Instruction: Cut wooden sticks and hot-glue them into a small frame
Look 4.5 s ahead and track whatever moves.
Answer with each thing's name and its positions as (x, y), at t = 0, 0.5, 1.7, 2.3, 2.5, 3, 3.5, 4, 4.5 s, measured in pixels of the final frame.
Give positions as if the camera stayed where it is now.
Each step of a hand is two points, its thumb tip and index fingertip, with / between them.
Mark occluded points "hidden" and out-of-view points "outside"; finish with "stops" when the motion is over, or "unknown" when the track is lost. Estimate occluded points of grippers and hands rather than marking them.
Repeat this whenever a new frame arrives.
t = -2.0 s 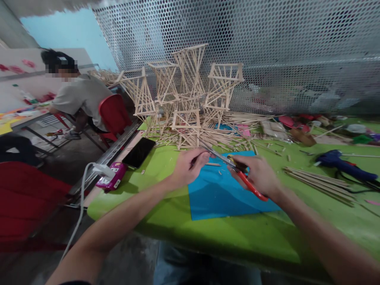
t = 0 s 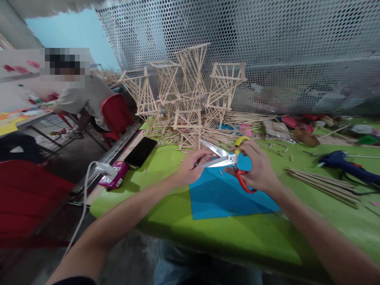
scissors with red and yellow handles: (233, 160) (232, 160) (243, 156) (232, 160) (232, 160) (233, 160) (234, 160) (235, 161) (238, 155)
right hand: (228, 167)/(234, 154) (227, 167)/(233, 156) (232, 161)/(248, 162) (228, 169)/(233, 155) (228, 170)/(232, 156) (228, 169)/(234, 156) (228, 169)/(236, 156) (235, 166)/(244, 164) (231, 164)/(240, 154)

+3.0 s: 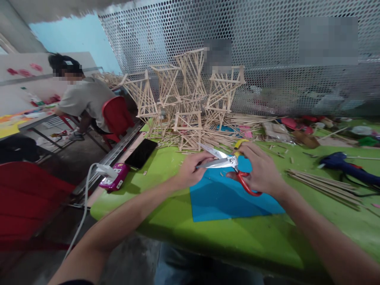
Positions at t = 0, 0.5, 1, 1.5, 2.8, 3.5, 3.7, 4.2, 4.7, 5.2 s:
scissors with red and yellow handles: (233, 162) (234, 162) (235, 163) (238, 157) (233, 163) (241, 159) (234, 162) (233, 164) (248, 156) (230, 184)
left hand: (211, 161)/(216, 162) (210, 162)/(216, 163) (211, 161)/(216, 162) (213, 163)/(218, 162) (211, 161)/(214, 163) (210, 155)/(215, 160) (211, 159)/(215, 163) (209, 166)/(214, 167) (199, 143)/(193, 158) (189, 132)/(193, 137)
right hand: (228, 171)/(234, 157) (228, 171)/(236, 158) (235, 167)/(244, 165) (231, 166)/(240, 155) (234, 170)/(242, 168) (229, 164)/(247, 167) (229, 169)/(237, 158) (231, 170)/(235, 159) (240, 163)/(256, 165) (240, 186)/(234, 178)

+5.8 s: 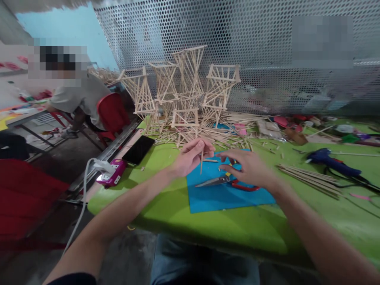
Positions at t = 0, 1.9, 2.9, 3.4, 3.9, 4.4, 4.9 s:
scissors with red and yellow handles: (227, 179) (227, 179) (226, 179) (248, 139) (230, 153) (234, 147) (230, 151)
left hand: (204, 142)/(208, 147) (204, 160)/(205, 159) (203, 160)/(201, 159) (201, 155)/(200, 155) (199, 160)/(197, 158) (199, 159)/(198, 157) (205, 159)/(203, 157)
right hand: (221, 166)/(218, 158) (323, 180)/(318, 175) (246, 179)/(238, 175) (235, 149)/(245, 156) (223, 162)/(236, 159) (228, 155)/(240, 154) (228, 159)/(239, 158)

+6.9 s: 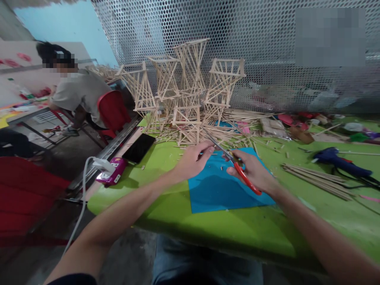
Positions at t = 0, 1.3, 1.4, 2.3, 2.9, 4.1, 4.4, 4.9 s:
left hand: (215, 148)/(215, 155) (213, 152)/(216, 156) (213, 152)/(217, 155) (213, 151)/(213, 146) (212, 162)/(219, 158) (209, 164)/(213, 164) (210, 160)/(215, 158) (214, 168)/(218, 165)

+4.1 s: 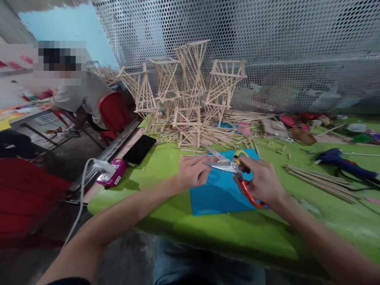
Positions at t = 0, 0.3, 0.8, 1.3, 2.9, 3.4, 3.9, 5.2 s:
scissors with red and yellow handles: (235, 167) (235, 164) (235, 167) (232, 168) (253, 154) (261, 142) (252, 145) (244, 153)
left hand: (210, 166)/(214, 166) (210, 162)/(216, 160) (215, 170)/(219, 167) (215, 173)/(219, 170) (215, 154)/(216, 156) (220, 162)/(217, 157) (221, 164)/(219, 160) (222, 155)/(220, 147)
right hand: (238, 175)/(243, 174) (236, 172)/(244, 170) (233, 171)/(235, 159) (238, 175)/(234, 164) (238, 157)/(240, 157) (237, 156)/(235, 150) (226, 162)/(228, 155) (220, 172)/(222, 165)

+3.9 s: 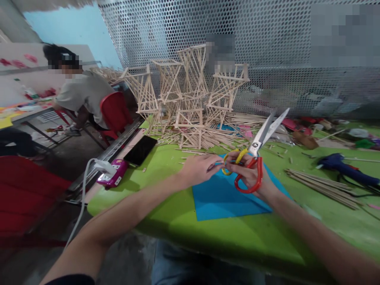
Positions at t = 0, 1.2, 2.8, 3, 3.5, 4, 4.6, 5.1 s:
scissors with red and yellow handles: (254, 149) (247, 157) (251, 145) (246, 149) (239, 160) (236, 162) (234, 164) (236, 165)
short wooden stick: (221, 162) (221, 168) hidden (207, 148) (215, 149) (215, 150) (216, 150) (217, 153)
left hand: (223, 167)/(221, 162) (224, 158)/(222, 149) (204, 157)/(204, 155) (208, 151)/(213, 147) (217, 151)/(222, 155) (218, 150)/(221, 159) (219, 151)/(223, 160) (215, 157)/(220, 161)
right hand: (228, 165)/(229, 158) (222, 175)/(224, 168) (239, 148)/(241, 150) (237, 158)/(239, 158) (231, 171)/(238, 168) (229, 171)/(237, 169) (229, 173)/(233, 169) (228, 169)/(240, 173)

